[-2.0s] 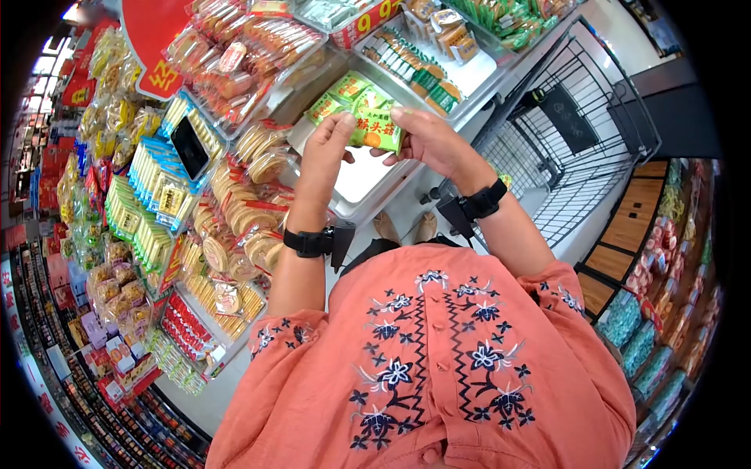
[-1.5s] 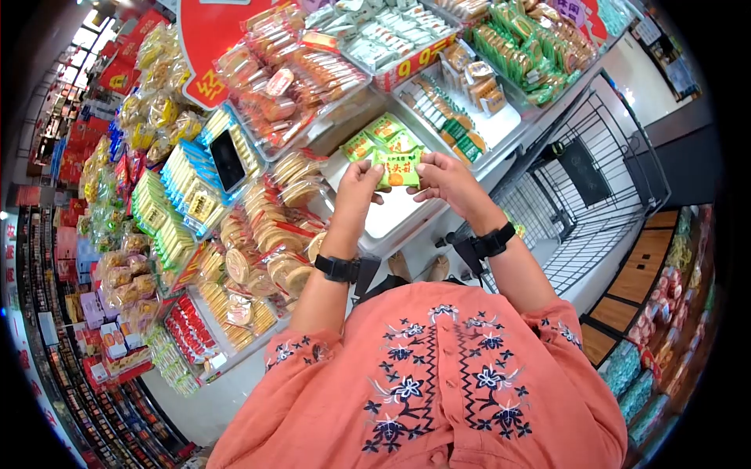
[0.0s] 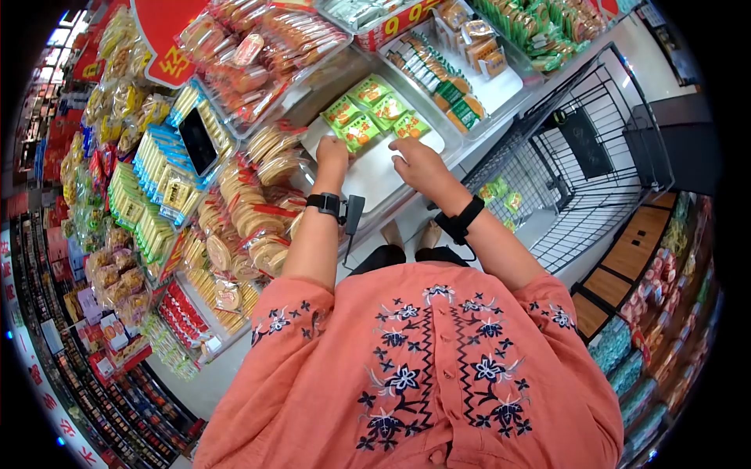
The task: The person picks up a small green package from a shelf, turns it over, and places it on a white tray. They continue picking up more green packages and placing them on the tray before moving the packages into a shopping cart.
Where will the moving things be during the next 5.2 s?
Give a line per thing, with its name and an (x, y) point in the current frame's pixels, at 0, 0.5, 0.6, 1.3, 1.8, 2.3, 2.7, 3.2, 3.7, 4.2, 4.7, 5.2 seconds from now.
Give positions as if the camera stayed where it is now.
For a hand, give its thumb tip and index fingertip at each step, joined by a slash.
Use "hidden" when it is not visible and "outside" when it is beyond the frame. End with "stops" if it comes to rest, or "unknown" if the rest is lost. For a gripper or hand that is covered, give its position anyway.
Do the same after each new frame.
small green snack packet: hidden hidden hidden hidden (488, 221) (488, 221) (487, 222) (535, 171) (446, 167) (395, 147) (384, 157) (390, 147)
left hand: (342, 137)/(342, 138) (344, 142)/(341, 140) (353, 144)/(351, 139) (427, 160)/(422, 150) (482, 200)/(477, 194) (479, 211)/(474, 209) (477, 214)/(472, 211) (481, 182)/(477, 182) (426, 156)/(432, 152) (382, 154)/(382, 145) (372, 145)/(368, 131) (377, 152)/(375, 144)
right hand: (396, 159)/(394, 148) (399, 167)/(398, 157) (400, 168)/(400, 161) (479, 148)/(475, 143) (516, 201)/(514, 200) (488, 223)/(491, 214) (492, 224)/(494, 214) (542, 179)/(538, 168) (470, 164)/(454, 144) (418, 148)/(412, 140) (406, 147)/(402, 139) (401, 147)/(399, 140)

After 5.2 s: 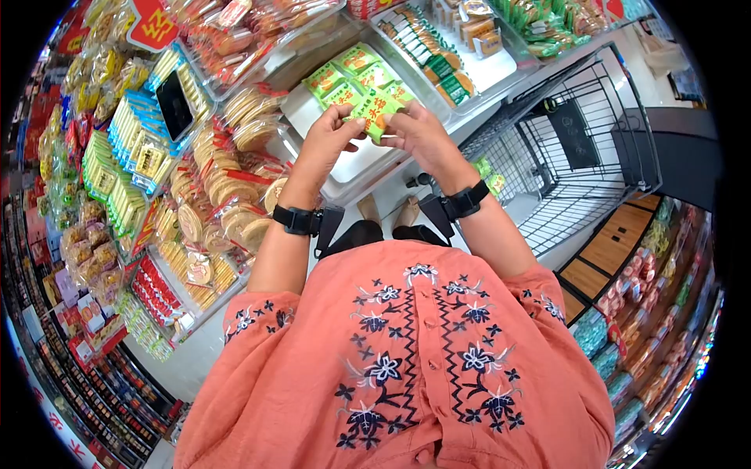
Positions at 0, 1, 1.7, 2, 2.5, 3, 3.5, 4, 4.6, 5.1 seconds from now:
small green snack packet: (375, 114) (364, 124) stops
small green snack packet: (489, 210) (489, 210) (489, 210) (489, 210) (489, 210) (489, 210) (484, 206) (478, 208) (502, 179) (466, 121)
left hand: (361, 117)/(360, 110) (353, 123)/(341, 120) (349, 125)/(334, 119) (356, 128)/(346, 125) (402, 116)/(398, 112) (472, 166)/(468, 165) (461, 182)/(459, 181) (451, 180)/(447, 180) (443, 166)/(442, 165) (424, 132)/(427, 134)
right hand: (387, 113)/(385, 107) (396, 140)/(392, 131) (396, 142)/(392, 134) (396, 142)/(393, 135) (472, 116)/(469, 111) (509, 185)/(508, 186) (487, 207)/(494, 201) (478, 211)/(489, 202) (506, 185)/(510, 186) (487, 127)/(486, 119)

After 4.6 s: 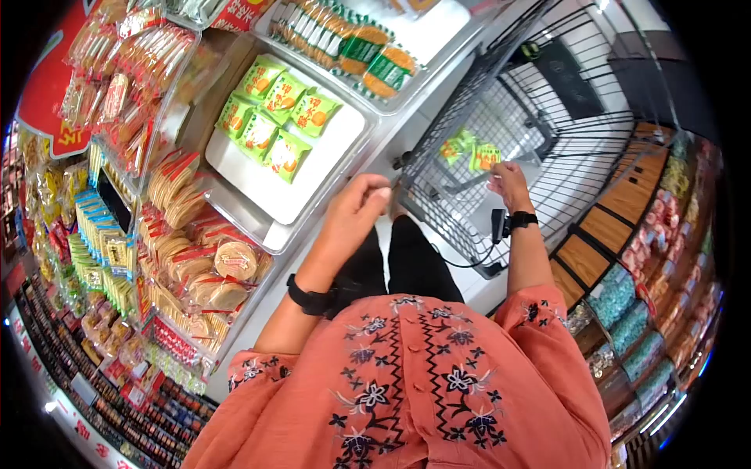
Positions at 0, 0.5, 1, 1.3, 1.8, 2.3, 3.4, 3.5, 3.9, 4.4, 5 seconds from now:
small green snack packet: (487, 157) (382, 144) (309, 171) (298, 153) (335, 135) stops
left hand: (384, 192)/(386, 186) (320, 186)/(336, 174) (282, 194)/(296, 183) (284, 168)/(291, 171) (320, 147)/(322, 157) (321, 149)/(322, 158) (366, 180)/(368, 163) (404, 201)/(405, 187) (430, 215)/(429, 207) (431, 216)/(428, 212) (437, 206)/(434, 200)
right hand: (492, 165)/(498, 164) (409, 150)/(414, 128) (329, 176)/(340, 149) (349, 165)/(353, 144) (390, 171)/(386, 155) (391, 171)/(386, 161) (498, 149)/(491, 143) (508, 145)/(502, 139) (492, 161)/(493, 159) (479, 152)/(493, 153) (499, 153)/(497, 151)

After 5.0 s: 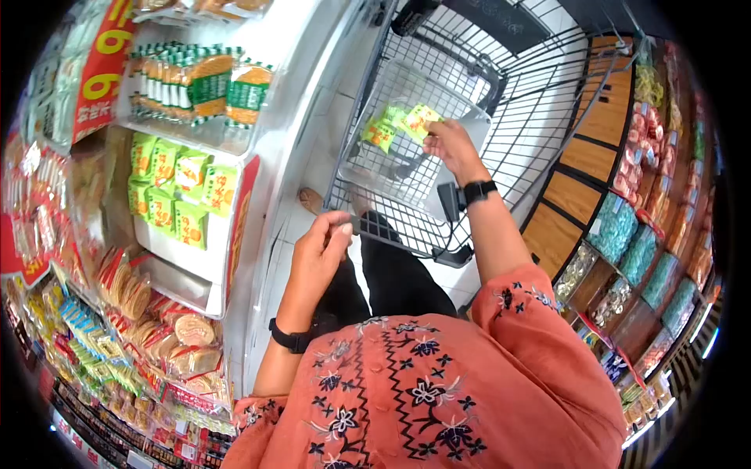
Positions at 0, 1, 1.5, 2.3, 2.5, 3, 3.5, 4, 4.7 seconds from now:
small green snack packet: (421, 123) (319, 192) (306, 192) (246, 250) (207, 270) (210, 239) (220, 228) (212, 240) (213, 238)
left hand: (347, 230)/(347, 220) (272, 224)/(263, 227) (273, 220)/(263, 223) (199, 298)/(218, 273) (183, 302)/(198, 277) (192, 252)/(204, 254) (207, 245)/(210, 253) (199, 257)/(190, 253) (243, 256)/(241, 239)
right hand: (427, 125)/(428, 122) (343, 196)/(333, 183) (330, 198)/(320, 185) (262, 261)/(256, 239) (216, 288)/(217, 254) (220, 247)/(224, 220) (279, 200)/(278, 187) (288, 174)/(284, 166) (415, 92)/(411, 91)

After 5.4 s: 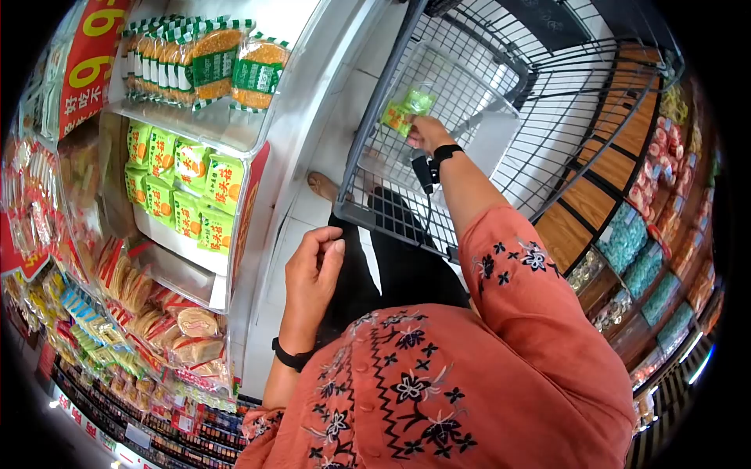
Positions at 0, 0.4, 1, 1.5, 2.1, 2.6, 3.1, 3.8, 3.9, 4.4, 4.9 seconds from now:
small green snack packet: (398, 120) (410, 126) (356, 235) (184, 331) (166, 319) (166, 303) (154, 277) (122, 201) (126, 193) (134, 191) (134, 191)
left hand: (340, 245)/(337, 234) (330, 250)/(328, 239) (270, 300)/(283, 256) (179, 345)/(180, 313) (164, 341)/(164, 313) (164, 330)/(167, 304) (150, 310)/(156, 289) (119, 220)/(128, 214) (121, 213)/(130, 207) (123, 239)/(128, 225) (69, 302)/(68, 311)
right hand: (404, 117)/(407, 118) (414, 124)/(415, 123) (417, 225)/(408, 192) (207, 346)/(200, 305) (181, 325)/(181, 302) (181, 307)/(183, 290) (178, 286)/(173, 256) (205, 277)/(206, 249) (213, 270)/(215, 246) (202, 276)/(204, 250) (207, 273)/(209, 248)

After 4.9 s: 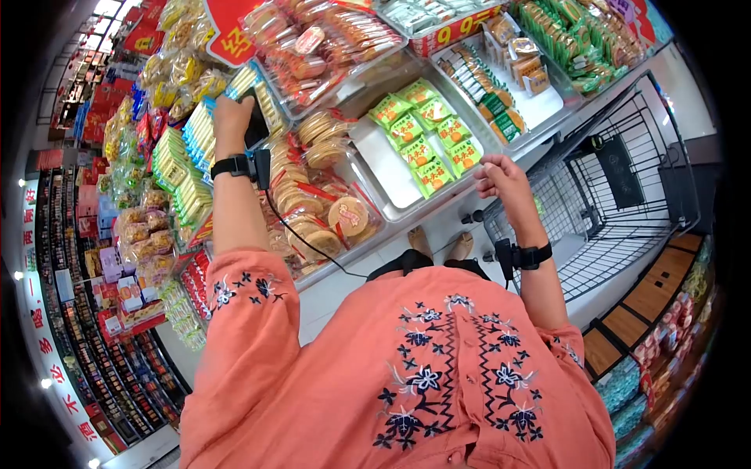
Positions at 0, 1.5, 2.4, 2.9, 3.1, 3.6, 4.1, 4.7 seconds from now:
small green snack packet: (536, 206) (536, 206) (536, 206) (536, 206) (536, 206) (533, 205) (547, 201) (551, 200)
left hand: (252, 97)/(229, 102) (266, 103)/(232, 112) (453, 81)/(429, 52) (532, 228)/(529, 215) (522, 235)/(520, 223) (514, 231)/(510, 224) (515, 230)/(510, 222) (523, 206)/(519, 198)
right hand: (490, 164)/(482, 161) (512, 185)/(504, 183) (555, 195)/(549, 191) (552, 212)/(550, 213) (544, 209)/(541, 210) (535, 204)/(534, 210) (552, 202)/(551, 206) (562, 200)/(560, 200)

